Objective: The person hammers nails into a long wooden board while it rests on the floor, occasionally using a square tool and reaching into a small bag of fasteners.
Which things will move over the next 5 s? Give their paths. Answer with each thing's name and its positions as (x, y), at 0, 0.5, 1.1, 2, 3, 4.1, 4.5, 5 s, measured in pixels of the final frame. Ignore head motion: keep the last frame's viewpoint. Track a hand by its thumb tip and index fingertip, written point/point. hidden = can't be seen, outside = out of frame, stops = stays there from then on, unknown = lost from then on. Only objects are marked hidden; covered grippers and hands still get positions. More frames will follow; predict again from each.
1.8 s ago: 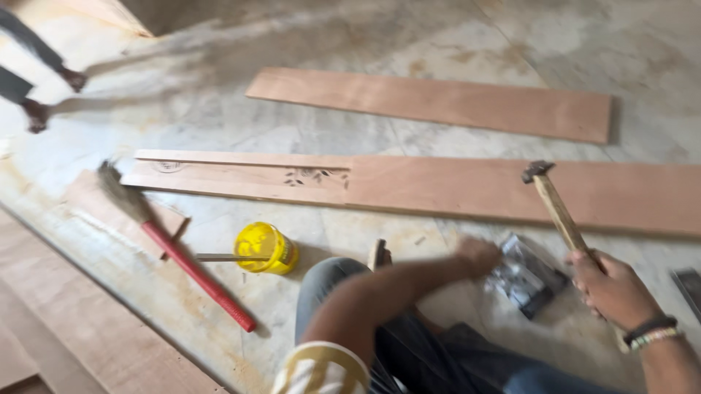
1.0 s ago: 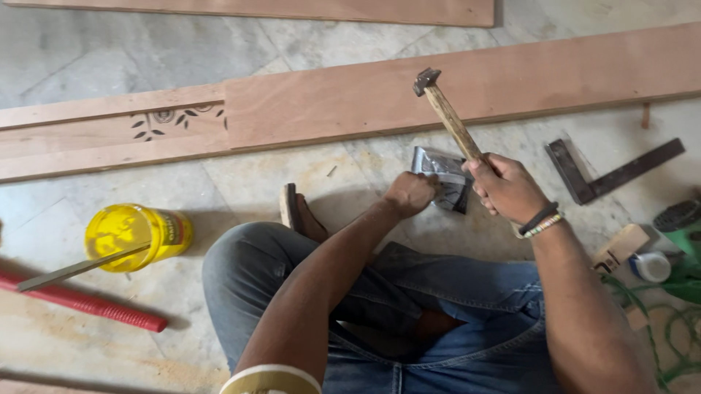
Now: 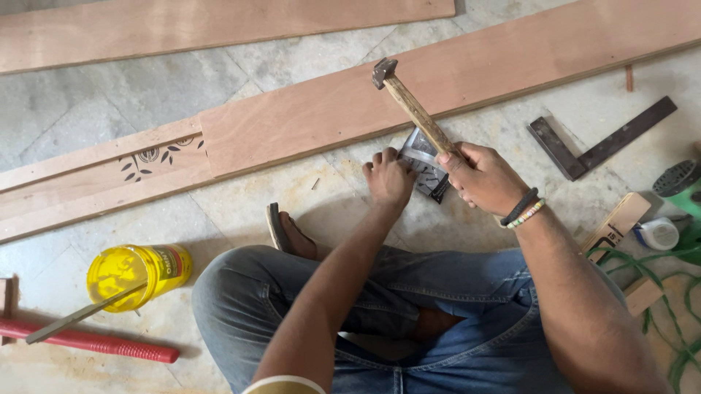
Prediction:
wooden-handled hammer: (415, 113) (418, 106) (417, 111) (424, 120) (416, 130) (415, 151) (381, 152) (237, 110)
small metal nail: hidden hidden hidden hidden hidden hidden (243, 101) (204, 103)
left hand: (415, 175)/(407, 170) (412, 172)/(406, 165) (413, 178)/(408, 172) (365, 134)/(366, 134) (368, 166)/(357, 155) (354, 138)/(356, 129) (238, 106)/(241, 102) (198, 103)/(198, 100)
right hand: (442, 157)/(442, 170) (444, 152)/(448, 168) (440, 153)/(447, 170) (442, 159)/(449, 174) (434, 167)/(440, 173) (435, 182)/(446, 186) (401, 191)/(398, 185) (262, 154)/(260, 138)

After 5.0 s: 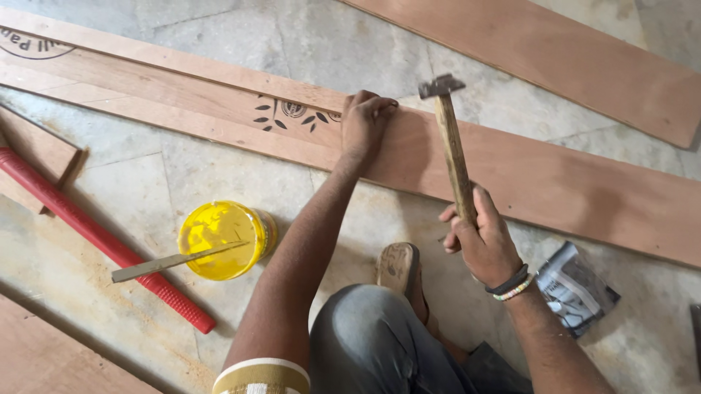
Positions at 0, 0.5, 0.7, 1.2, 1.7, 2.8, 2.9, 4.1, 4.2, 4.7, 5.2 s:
wooden-handled hammer: (453, 153) (428, 137) (432, 129) (499, 169) (487, 184) (467, 211) (447, 200) (491, 57) (598, 116) (482, 131) (419, 159)
small metal nail: (392, 107) (383, 102) (381, 112) hidden hidden (372, 114) (372, 114) (372, 114) (372, 114) (372, 114) hidden
left hand: (391, 107)/(391, 103) (388, 106)/(390, 100) (386, 107)/(388, 102) (396, 127)/(387, 104) (404, 132)/(382, 104) (396, 146)/(360, 87) (396, 149)/(362, 89) (404, 149)/(349, 79) (404, 151)/(348, 80) (406, 152)/(348, 81) (403, 151)/(341, 81)
right hand: (457, 216)/(456, 192) (443, 191)/(455, 159) (443, 187)/(460, 153) (452, 200)/(462, 182) (459, 205)/(467, 189) (466, 259)/(463, 247) (446, 247)/(444, 238) (455, 175)/(454, 182) (453, 184)/(453, 185) (446, 169)/(446, 177) (434, 177)/(441, 181)

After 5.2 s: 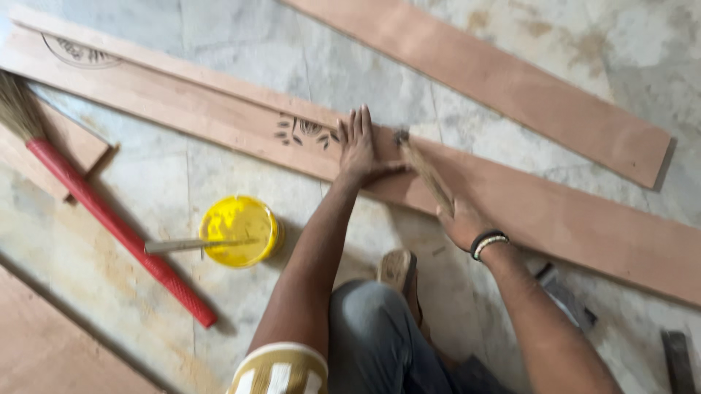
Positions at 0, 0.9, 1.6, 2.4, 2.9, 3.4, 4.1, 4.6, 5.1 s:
wooden-handled hammer: (427, 175) (452, 165) (507, 300) (687, 302) (652, 313) (631, 312) (638, 293) (609, 284) (615, 237)
small metal nail: hidden hidden hidden hidden hidden hidden hidden (642, 263) (638, 183)
left hand: (410, 171)/(361, 106) (405, 174)/(363, 108) (416, 186)/(412, 138) (499, 296)/(501, 295) (492, 295)/(492, 291) (489, 300)/(481, 292) (479, 290)/(473, 283) (519, 210)/(514, 202) (532, 177)/(529, 173)
right hand: (441, 191)/(445, 196) (450, 203)/(456, 215) (535, 339)/(540, 331) (691, 359)/(697, 365) (676, 369)/(681, 358) (649, 360)/(653, 355) (642, 339)/(640, 354) (607, 325)/(594, 325) (593, 299)/(589, 279)

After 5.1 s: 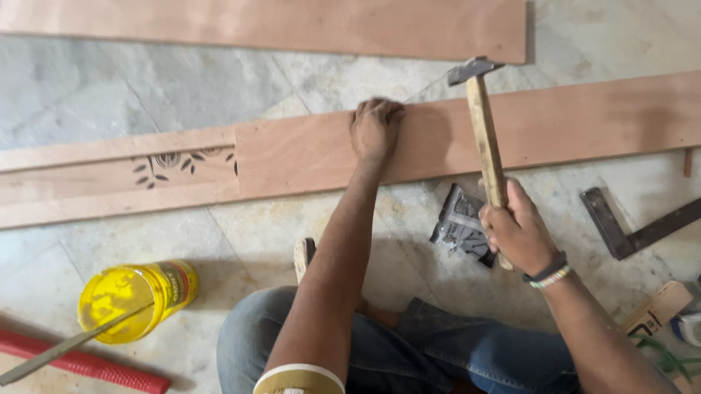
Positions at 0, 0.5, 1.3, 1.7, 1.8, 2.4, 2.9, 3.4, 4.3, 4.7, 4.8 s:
wooden-handled hammer: (485, 140) (434, 144) (460, 136) (690, 93) (680, 90) (612, 73) (468, 143) (374, 84) (361, 71) (352, 116) (417, 58)
small metal nail: (399, 111) (396, 106) (398, 105) (312, 129) stops
left hand: (400, 112)/(398, 109) (400, 109)/(398, 105) (399, 111)/(395, 105) (503, 168)/(507, 102) (516, 170)/(526, 90) (501, 173)/(515, 88) (385, 220)/(386, 152) (311, 205)/(300, 159) (308, 195)/(296, 153) stops
right hand: (489, 211)/(482, 191) (450, 191)/(451, 172) (468, 190)/(466, 177) (660, 139)/(656, 109) (649, 139)/(646, 111) (592, 152)/(582, 122) (476, 207)/(467, 191) (378, 185)/(381, 157) (373, 172)/(378, 166) (368, 174)/(372, 170) (395, 161)/(395, 156)

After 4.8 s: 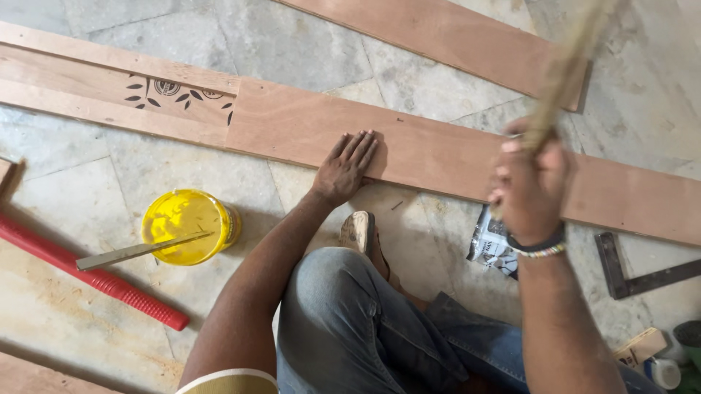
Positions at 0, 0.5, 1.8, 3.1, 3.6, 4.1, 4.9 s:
wooden-handled hammer: (562, 82) (605, 87) (430, 163) (647, 230) hidden hidden (587, 218)
left hand: (370, 183)/(374, 141) (372, 186)/(372, 142) (370, 188)/(367, 143) (460, 265)/(461, 260) (519, 246)/(517, 236) (517, 221)/(522, 206) (513, 135)/(512, 136)
right hand: (504, 163)/(504, 159) (526, 165)/(521, 165) (441, 186)/(449, 187) (637, 290)/(625, 287) unknown

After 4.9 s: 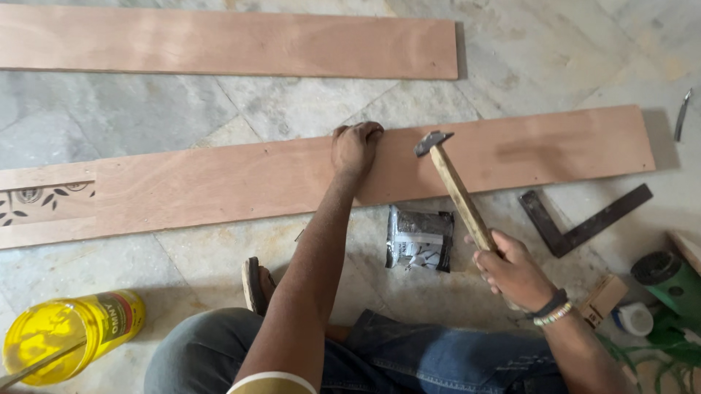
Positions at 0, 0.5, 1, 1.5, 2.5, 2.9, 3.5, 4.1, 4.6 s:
wooden-handled hammer: (460, 197) (427, 158) (418, 153) (411, 149) (416, 149) (599, 169) (425, 165) (434, 165) (346, 118)
left hand: (378, 134)/(380, 134) (379, 136)/(381, 135) (379, 138)/(380, 137) (380, 166)/(338, 128) (389, 189)/(340, 130) (391, 192)/(344, 134) (399, 194)/(351, 136) (399, 196)/(351, 137) (474, 220)/(456, 155)
right hand: (477, 255)/(468, 241) (433, 211)/(434, 206) (422, 212)/(424, 201) (415, 206)/(414, 200) (416, 183)/(434, 169) (493, 157)/(486, 163) (436, 190)/(437, 194) (436, 198)/(442, 196) (357, 191)/(360, 191)

